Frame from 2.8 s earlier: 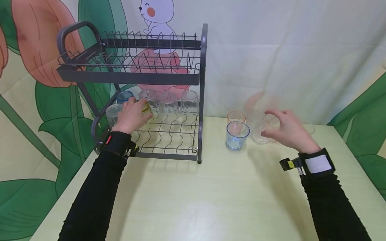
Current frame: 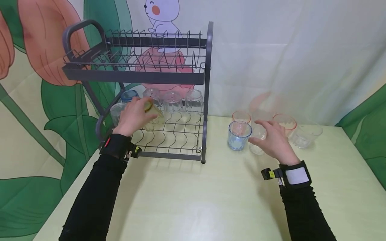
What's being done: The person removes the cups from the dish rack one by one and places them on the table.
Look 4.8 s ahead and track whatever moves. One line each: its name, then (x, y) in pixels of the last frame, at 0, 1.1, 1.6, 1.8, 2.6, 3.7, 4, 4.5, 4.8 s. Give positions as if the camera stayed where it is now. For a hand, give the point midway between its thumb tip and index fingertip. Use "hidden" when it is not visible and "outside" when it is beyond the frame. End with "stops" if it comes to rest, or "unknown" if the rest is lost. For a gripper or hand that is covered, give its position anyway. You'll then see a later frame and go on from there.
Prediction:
yellow drinking glass: (154, 116) (164, 122) (169, 124) (172, 123) (196, 130) (206, 133) (207, 134) (209, 134) (213, 134)
left hand: (155, 109) (157, 114) (161, 116) (163, 116) (182, 123) (194, 126) stops
right hand: (242, 129) (227, 132) (220, 134) (216, 133) (210, 130) (210, 129) (210, 129) (212, 129) (216, 129)

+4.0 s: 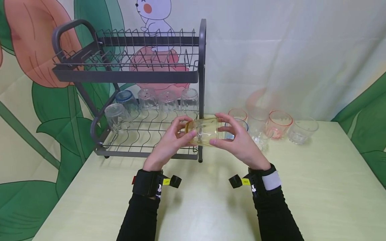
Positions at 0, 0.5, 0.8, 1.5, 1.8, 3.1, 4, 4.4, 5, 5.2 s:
yellow drinking glass: (203, 132) (204, 131) (209, 131) (224, 129) (236, 130) (285, 122) (289, 135) (285, 138) (280, 138) (280, 138)
left hand: (190, 125) (190, 125) (187, 124) (176, 121) (167, 119) (131, 106) (130, 109) (131, 111) stops
right hand: (206, 127) (208, 127) (212, 127) (225, 124) (234, 123) (266, 119) (270, 128) (265, 129) stops

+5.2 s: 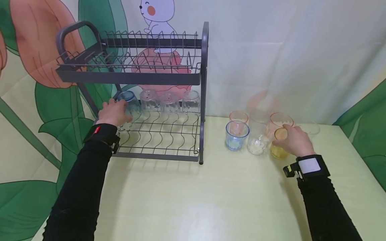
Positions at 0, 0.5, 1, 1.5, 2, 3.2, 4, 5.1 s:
clear flared glass: (123, 120) (123, 121) (125, 122) (133, 119) (143, 120) (164, 127) (177, 129) (189, 132)
left hand: (132, 113) (132, 113) (133, 111) (137, 110) (144, 111) (157, 119) (165, 119) (179, 123)
right hand: (265, 133) (264, 131) (262, 128) (262, 122) (256, 118) (236, 118) (205, 128) (195, 128)

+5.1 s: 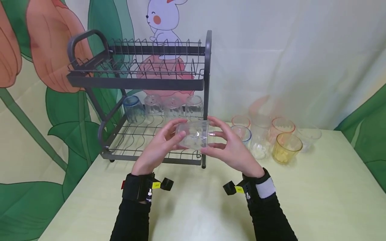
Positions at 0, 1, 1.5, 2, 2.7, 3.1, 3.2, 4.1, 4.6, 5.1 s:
clear flared glass: (193, 135) (215, 133) (225, 134) (249, 134) (295, 142) (306, 148) (308, 149) (316, 154) (314, 156) (312, 154)
left hand: (183, 126) (180, 127) (180, 128) (175, 124) (184, 118) (189, 116) (190, 115) (197, 105) stops
right hand: (198, 131) (218, 128) (225, 130) (246, 131) (285, 135) (295, 142) (297, 142) (295, 146) (293, 146) (292, 144)

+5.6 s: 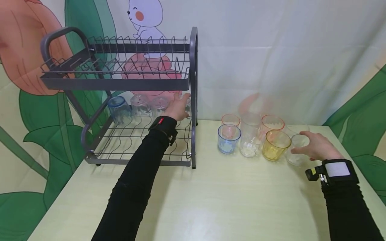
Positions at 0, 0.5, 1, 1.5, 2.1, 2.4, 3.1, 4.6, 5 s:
clear glass tumbler: (186, 106) (187, 107) (185, 107) (184, 111) (179, 113) (174, 119) (173, 127) (196, 133) (205, 133)
left hand: (186, 106) (186, 107) (185, 108) (182, 108) (175, 110) (164, 114) (163, 122) (185, 127) (192, 128)
right hand: (279, 140) (279, 139) (278, 135) (270, 126) (254, 124) (248, 127) (228, 130) (201, 130) (209, 129)

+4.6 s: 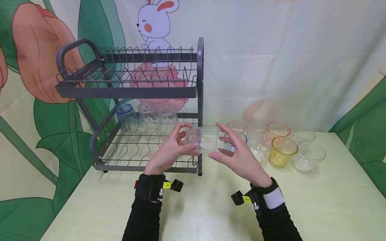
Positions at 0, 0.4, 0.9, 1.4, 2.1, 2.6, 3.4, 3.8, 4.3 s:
clear glass tumbler: (202, 139) (211, 140) (225, 141) (231, 145) (234, 153) (232, 161) stops
left hand: (191, 133) (198, 134) (196, 135) (185, 123) (181, 116) (174, 111) stops
right hand: (206, 137) (215, 136) (222, 136) (223, 139) (221, 146) (219, 152) stops

